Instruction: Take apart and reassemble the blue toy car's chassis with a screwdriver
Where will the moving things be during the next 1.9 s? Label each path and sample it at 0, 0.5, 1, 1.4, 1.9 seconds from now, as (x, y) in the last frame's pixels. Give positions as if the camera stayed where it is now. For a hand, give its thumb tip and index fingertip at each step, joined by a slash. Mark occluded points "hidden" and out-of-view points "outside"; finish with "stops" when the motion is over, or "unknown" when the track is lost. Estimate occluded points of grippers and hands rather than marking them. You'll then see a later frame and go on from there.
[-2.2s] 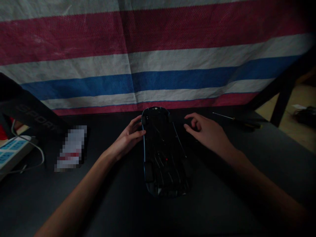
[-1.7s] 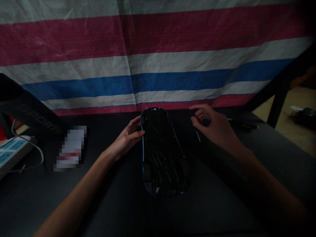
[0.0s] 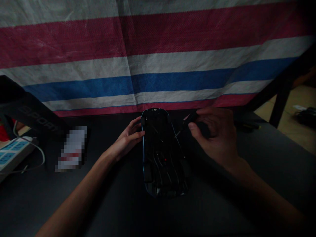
right hand: (190, 127)/(198, 113) (182, 121)/(177, 116) (188, 121)/(178, 115) (192, 119)/(182, 116) (182, 124)/(177, 119)

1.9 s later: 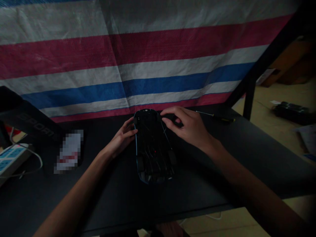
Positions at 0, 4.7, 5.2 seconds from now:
black-handled screwdriver: (171, 124) (173, 117) (172, 117)
right hand: (166, 120)/(162, 117) (167, 118)/(164, 111) (166, 118)/(165, 109)

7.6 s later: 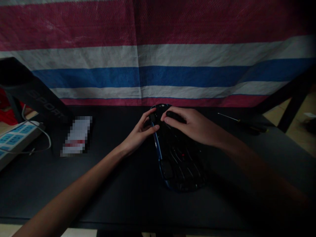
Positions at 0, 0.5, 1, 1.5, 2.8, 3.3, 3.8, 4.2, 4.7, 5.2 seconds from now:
blue toy car: (177, 147) (175, 150) (176, 150) (176, 149) (178, 156) (177, 156) (178, 156) (178, 157) (178, 154) (178, 153)
black-handled screwdriver: (174, 117) (170, 115) (172, 115) (168, 116) (163, 120) (160, 121) (161, 119) (160, 122) (161, 118) (164, 122)
left hand: (159, 128)/(157, 109) (157, 137)/(155, 106) (156, 134)/(155, 107) (158, 134)/(156, 107) (158, 133)/(156, 111) (159, 134)/(157, 112) stops
right hand: (164, 121)/(161, 122) (158, 118)/(155, 119) (162, 120)/(161, 122) (163, 120)/(154, 114) (158, 124)/(153, 117) (156, 122)/(149, 118) (154, 119)/(152, 113) (154, 122)/(150, 116) (159, 119)/(150, 113) (157, 123)/(152, 122)

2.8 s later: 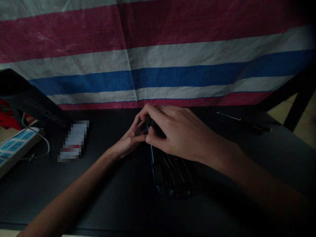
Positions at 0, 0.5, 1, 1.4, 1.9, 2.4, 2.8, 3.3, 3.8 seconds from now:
right hand: (147, 130)/(142, 122) (145, 127)/(139, 123) (143, 124)/(142, 117) (143, 127)/(140, 121) (149, 124)/(140, 118) (146, 128)/(141, 127) (147, 124)/(140, 121) (148, 125)/(142, 124) (146, 126)/(143, 122)

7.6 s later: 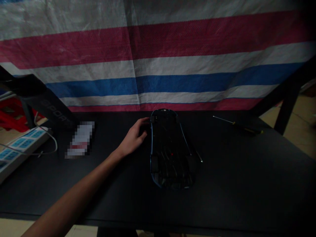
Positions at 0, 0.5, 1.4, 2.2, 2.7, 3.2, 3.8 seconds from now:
black-handled screwdriver: (196, 149) (196, 149) (196, 149) (196, 149) (196, 149) (196, 149) (190, 136)

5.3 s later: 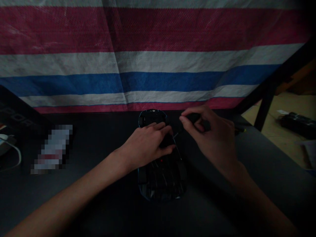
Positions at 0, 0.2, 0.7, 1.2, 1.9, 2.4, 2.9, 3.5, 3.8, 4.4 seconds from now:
black-handled screwdriver: (189, 122) (190, 123) (195, 127) (189, 125) (189, 125) (188, 120) (181, 119) (181, 120) (174, 121) (180, 125)
right hand: (183, 119)/(184, 118) (186, 123)/(177, 115) (187, 120)/(182, 113) (194, 121)/(183, 110) (190, 121)/(186, 115) (185, 124)/(186, 114) (182, 124)/(180, 112) (187, 123)/(183, 112) (175, 123)/(172, 115) (177, 126)/(178, 123)

